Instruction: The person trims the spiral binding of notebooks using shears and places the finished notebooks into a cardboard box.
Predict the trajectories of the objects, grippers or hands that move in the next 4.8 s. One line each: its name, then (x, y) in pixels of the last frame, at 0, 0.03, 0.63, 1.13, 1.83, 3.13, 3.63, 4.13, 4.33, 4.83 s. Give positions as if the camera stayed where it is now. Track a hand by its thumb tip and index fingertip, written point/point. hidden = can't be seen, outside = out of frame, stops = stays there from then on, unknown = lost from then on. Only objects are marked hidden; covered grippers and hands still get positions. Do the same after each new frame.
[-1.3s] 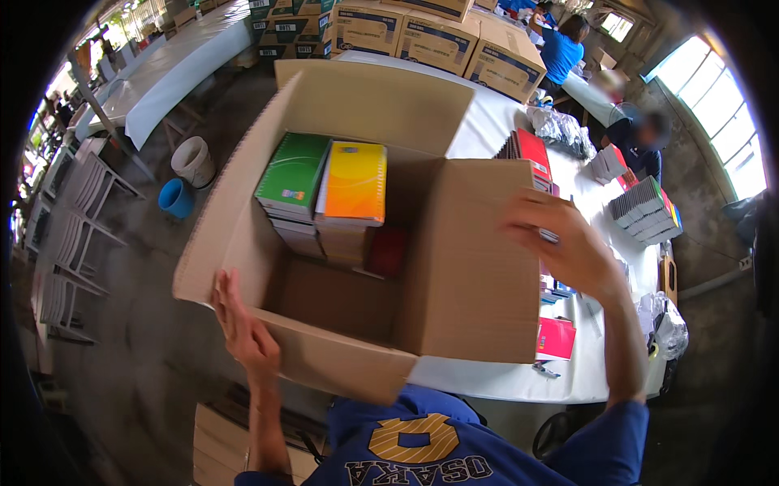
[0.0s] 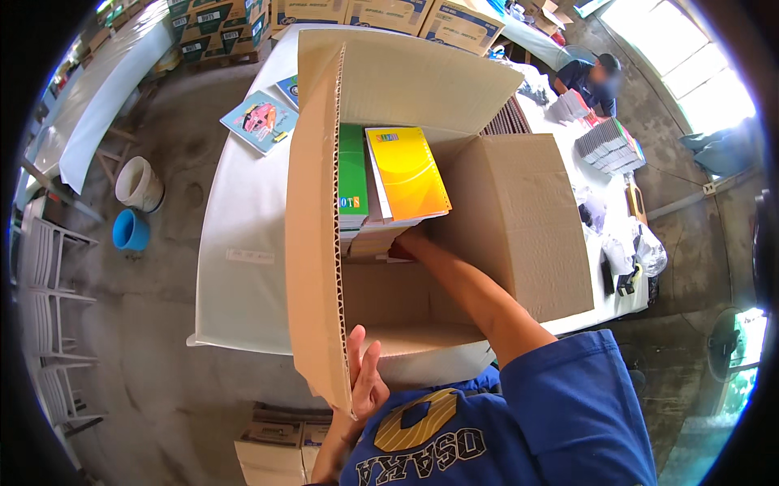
open cardboard box: (414, 231) (413, 232) (417, 233) (412, 229) (406, 227) (401, 234) (343, 226) stops
red spiral notebook: (399, 252) (398, 252) (397, 252) (400, 250) (401, 247) (530, 288) (576, 354) (571, 346) (556, 350) (511, 325)
left hand: (358, 363)/(370, 337) (358, 363)/(370, 337) (363, 362)/(379, 336) (357, 362)/(378, 336) (360, 359)/(378, 335) (379, 380)/(363, 356) (574, 370)/(553, 320) (547, 355)/(552, 337) (534, 354)/(544, 335) (500, 333)/(500, 320)
right hand: (395, 243)/(394, 237) (394, 243)/(393, 237) (396, 243)/(397, 237) (402, 245)/(403, 239) (404, 241)/(407, 236) (511, 275)/(502, 260) (579, 361)/(574, 353) (585, 365)/(580, 344) (557, 357)/(554, 346) (552, 310)/(553, 302)

